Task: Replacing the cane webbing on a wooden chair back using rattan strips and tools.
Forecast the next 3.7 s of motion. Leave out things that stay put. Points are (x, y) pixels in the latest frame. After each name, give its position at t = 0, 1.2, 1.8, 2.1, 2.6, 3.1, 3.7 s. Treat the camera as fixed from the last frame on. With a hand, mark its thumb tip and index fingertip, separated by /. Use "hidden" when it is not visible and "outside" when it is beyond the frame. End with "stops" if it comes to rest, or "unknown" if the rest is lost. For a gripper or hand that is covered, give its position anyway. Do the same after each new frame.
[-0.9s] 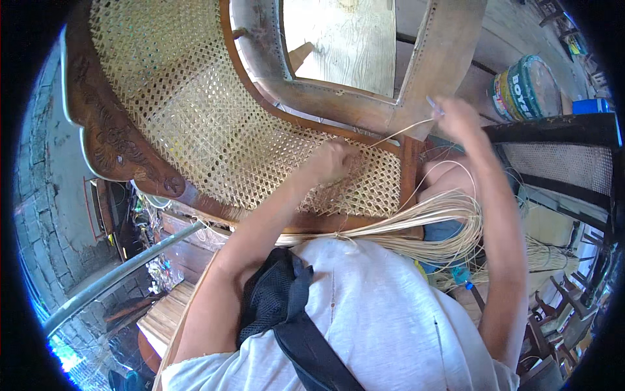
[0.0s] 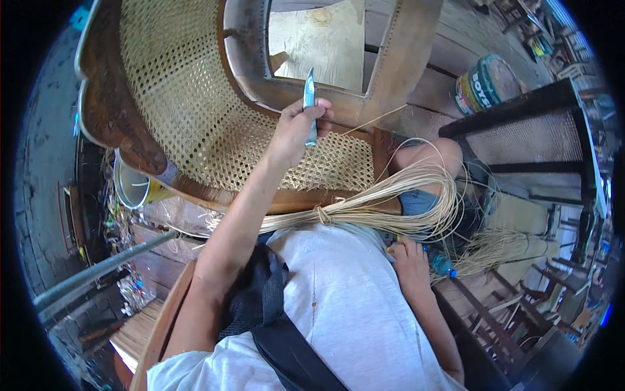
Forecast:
metal weaving tool: (310, 106) (344, 131) (327, 117) (334, 125) (345, 130) (339, 126) (330, 123)
yellow-handled pliers: (394, 250) (381, 143) (350, 144) (386, 149) (379, 152) (371, 153) (362, 151)
short rattan strip: (371, 121) (385, 128) (375, 121) (373, 122) (376, 117) hidden hidden
left hand: (323, 103)/(330, 103) (345, 138)/(336, 133) (329, 131)/(333, 130) (336, 137)/(335, 135) (344, 140)/(335, 136) (342, 139)/(327, 139) (335, 137)/(329, 137)
right hand: (398, 262)/(393, 244) (365, 139)/(364, 140) (358, 152)/(352, 142) (371, 144)/(372, 144) (365, 148)/(367, 152) (359, 147)/(351, 138) (348, 145)/(349, 144)

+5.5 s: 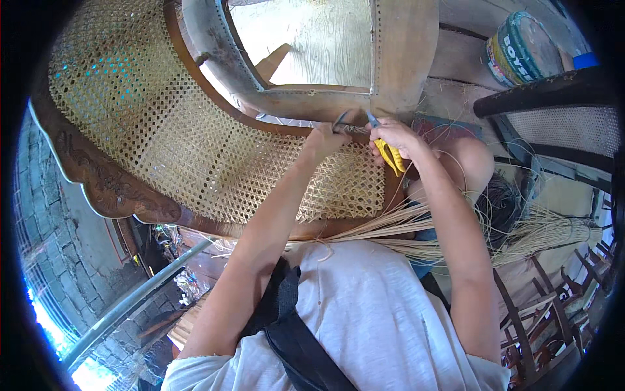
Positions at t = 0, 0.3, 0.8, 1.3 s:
metal weaving tool: (340, 120) (344, 128) (335, 129) (387, 180)
yellow-handled pliers: (385, 147) (393, 134) (504, 158) (520, 114)
long rattan strand: (430, 148) (430, 148) (430, 148) (480, 140)
left hand: (349, 138)/(345, 135) (349, 139)/(341, 133) (353, 145)/(348, 148) (395, 216)/(393, 200)
right hand: (370, 137)/(369, 133) (374, 120)/(372, 114) (482, 137)/(476, 130) (523, 129)/(526, 123)

